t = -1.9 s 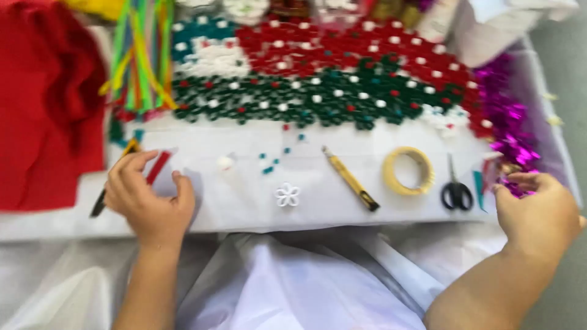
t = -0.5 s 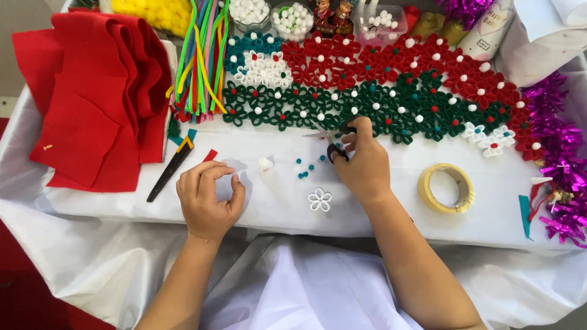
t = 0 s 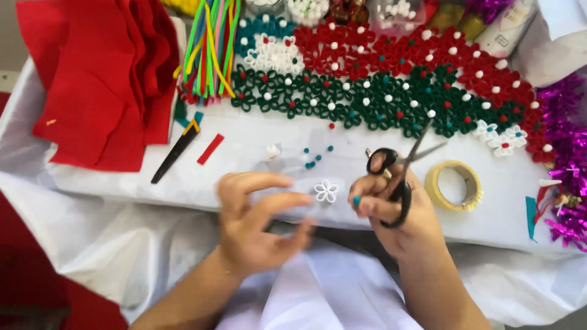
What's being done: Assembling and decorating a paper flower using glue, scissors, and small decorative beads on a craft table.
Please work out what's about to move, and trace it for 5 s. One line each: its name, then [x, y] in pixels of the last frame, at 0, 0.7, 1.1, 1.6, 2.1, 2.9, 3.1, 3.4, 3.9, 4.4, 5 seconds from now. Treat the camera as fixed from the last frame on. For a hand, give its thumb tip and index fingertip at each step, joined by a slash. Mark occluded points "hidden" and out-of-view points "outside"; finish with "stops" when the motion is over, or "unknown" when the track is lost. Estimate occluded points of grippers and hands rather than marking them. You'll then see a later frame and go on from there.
black-handled scissors: [402, 170] [389, 250] [396, 286] [393, 289] [398, 285] [377, 256] [393, 227] [384, 219] [364, 233] [374, 236] [397, 258]
small teal felt bead: [357, 201] [344, 249] [342, 270] [347, 272] [357, 259] [347, 235] [377, 196] [359, 195] [346, 198] [346, 212] [357, 248]
small white glue bottle: [273, 152] [273, 152] [273, 152] [273, 152] [273, 152] [273, 152] [273, 152] [273, 154] [288, 169] [266, 157] [270, 161]
left hand: [311, 218]/[307, 202] [342, 253]/[345, 234] [342, 284]/[343, 255] [349, 289]/[349, 262] [355, 288]/[353, 250] [271, 202]/[253, 189] [284, 177]/[258, 135] [273, 161]/[266, 155] [287, 180]/[286, 169] [267, 165]/[262, 155] [262, 171]/[236, 150]
right hand: [361, 207]/[375, 171] [366, 279]/[385, 235] outside/[403, 285] outside/[394, 292] [418, 316]/[399, 307] [355, 269]/[400, 259] [370, 241]/[411, 244] [373, 221]/[411, 233] [346, 251]/[383, 246] [361, 235]/[400, 244] [405, 255]/[443, 264]

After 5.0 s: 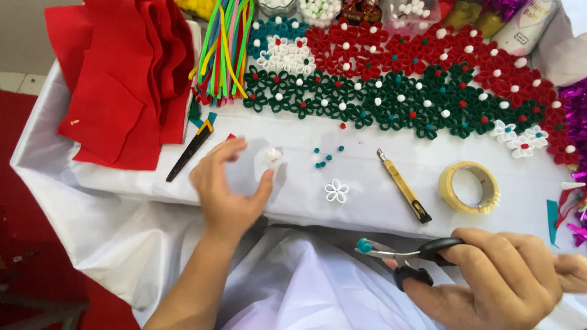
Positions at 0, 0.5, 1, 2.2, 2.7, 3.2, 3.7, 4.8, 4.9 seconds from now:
black-handled scissors: [405, 257] [390, 248] [398, 254] [388, 277] [386, 278] [382, 276] [409, 271] [408, 305] [399, 307]
small teal felt bead: [364, 246] [345, 239] [340, 230] [356, 268] [358, 271] [356, 269] [351, 264] [344, 261] [342, 260]
left hand: [269, 168]/[243, 147] [341, 234]/[345, 220] [337, 238]/[337, 200] [352, 284]/[352, 216] [353, 282]/[357, 221] [352, 281]/[357, 223] [347, 272]/[351, 216] [339, 266]/[349, 204] [336, 264]/[349, 198]
right hand: [414, 254]/[453, 264] [386, 255]/[421, 247] [369, 281]/[418, 255] [360, 295]/[423, 278] [360, 295]/[420, 279] [354, 294]/[415, 274] [377, 301]/[435, 276] outside/[416, 307] outside/[410, 318]

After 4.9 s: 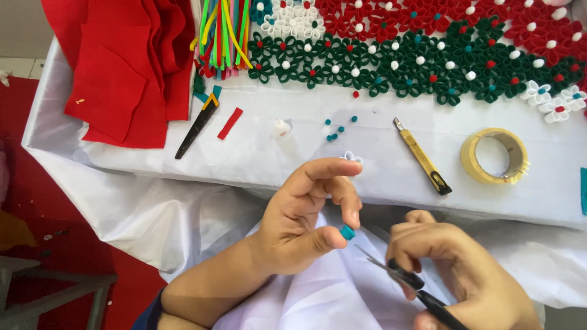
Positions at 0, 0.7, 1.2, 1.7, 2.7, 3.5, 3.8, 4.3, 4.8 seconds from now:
black-handled scissors: [407, 280] [393, 267] [389, 265] [408, 224] [382, 203] stops
small teal felt bead: [347, 233] [349, 227] [349, 224] [385, 182] [362, 162] stops
small white glue bottle: [282, 130] [282, 130] [282, 130] [282, 130] [320, 150] [329, 163] stops
left hand: [339, 237]/[354, 168] [343, 227]/[377, 173] [342, 225]/[375, 173] [299, 156]/[255, 112] [313, 159]/[308, 147] [327, 164]/[323, 159] stops
right hand: [416, 322]/[419, 292] [397, 303]/[405, 275] [387, 301]/[400, 276] [422, 253]/[410, 259] [402, 210]/[385, 247] stops

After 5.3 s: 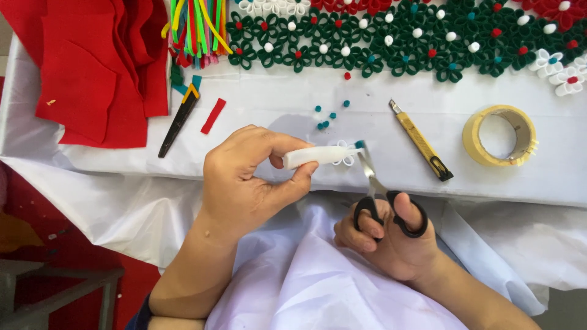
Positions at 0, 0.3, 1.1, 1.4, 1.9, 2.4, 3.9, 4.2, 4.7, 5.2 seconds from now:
black-handled scissors: [377, 190] [391, 192] [373, 177] [373, 177] [372, 178] [372, 177] [369, 176] [374, 178] stops
small teal felt bead: [360, 145] [371, 147] [341, 154] [341, 153] [342, 155] [342, 154] hidden [339, 160] stops
small white glue bottle: [315, 156] [289, 126] [271, 112] [271, 112] [276, 119] [276, 122] stops
left hand: [311, 161]/[309, 154] [282, 132]/[280, 119] [266, 121]/[257, 115] [268, 121]/[257, 116] [273, 126]/[275, 113] [276, 130]/[266, 120] [337, 182]/[342, 157] [333, 176]/[333, 155] [343, 170]/[328, 156] [338, 167]/[330, 156]
right hand: [400, 197]/[381, 235] [382, 210]/[394, 218] [370, 192]/[400, 191] [368, 192]/[401, 193] [367, 194]/[399, 194] [368, 194]/[396, 192] [364, 190]/[396, 185] [368, 202]/[401, 196] [371, 195]/[400, 199] [385, 188]/[400, 197]

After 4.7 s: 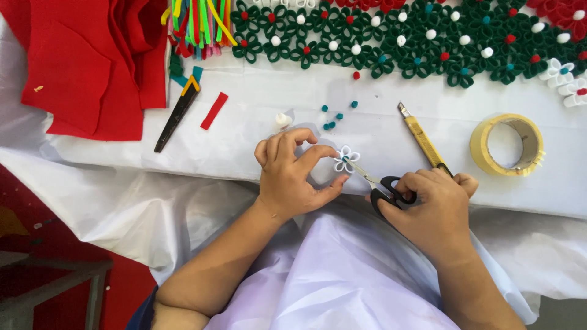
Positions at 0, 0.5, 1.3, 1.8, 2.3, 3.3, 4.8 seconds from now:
black-handled scissors: [375, 183] [374, 183] [376, 183] [380, 169] [380, 165] [380, 165] [423, 135]
left hand: [348, 172]/[333, 157] [342, 168]/[334, 156] [343, 172]/[333, 156] [341, 174]/[335, 140] [339, 179]/[333, 141] [326, 179]/[335, 136] [352, 177]/[335, 132]
right hand: [373, 198]/[402, 203] [388, 191]/[403, 201] [379, 197]/[406, 201] [356, 181]/[401, 155] [353, 179]/[395, 156] [351, 183]/[391, 156] [351, 164]/[343, 160]

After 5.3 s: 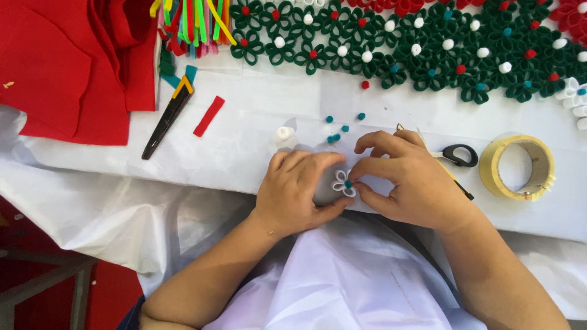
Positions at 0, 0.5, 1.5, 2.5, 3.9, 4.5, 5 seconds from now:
black-handled scissors: [433, 155] [433, 155] [433, 155] [433, 155] [379, 203] [398, 206] [402, 230]
small teal felt bead: [348, 183] [348, 184] [346, 187] [344, 183] [343, 183] [359, 180] [349, 200]
white five-petal flower: [346, 183] [347, 185] [346, 187] [344, 183] [343, 182] [358, 178] [348, 196]
left hand: [354, 197]/[340, 160] [346, 198]/[343, 190] [330, 195]/[336, 157] [335, 203]/[334, 155] [319, 202]/[312, 170] [271, 189]/[294, 157] [257, 145]/[385, 149]
right hand: [357, 186]/[355, 184] [358, 185]/[354, 185] [345, 202]/[370, 196] [371, 201]/[392, 194] [384, 229]/[402, 206] [399, 231]/[425, 215] [406, 251]/[451, 240]

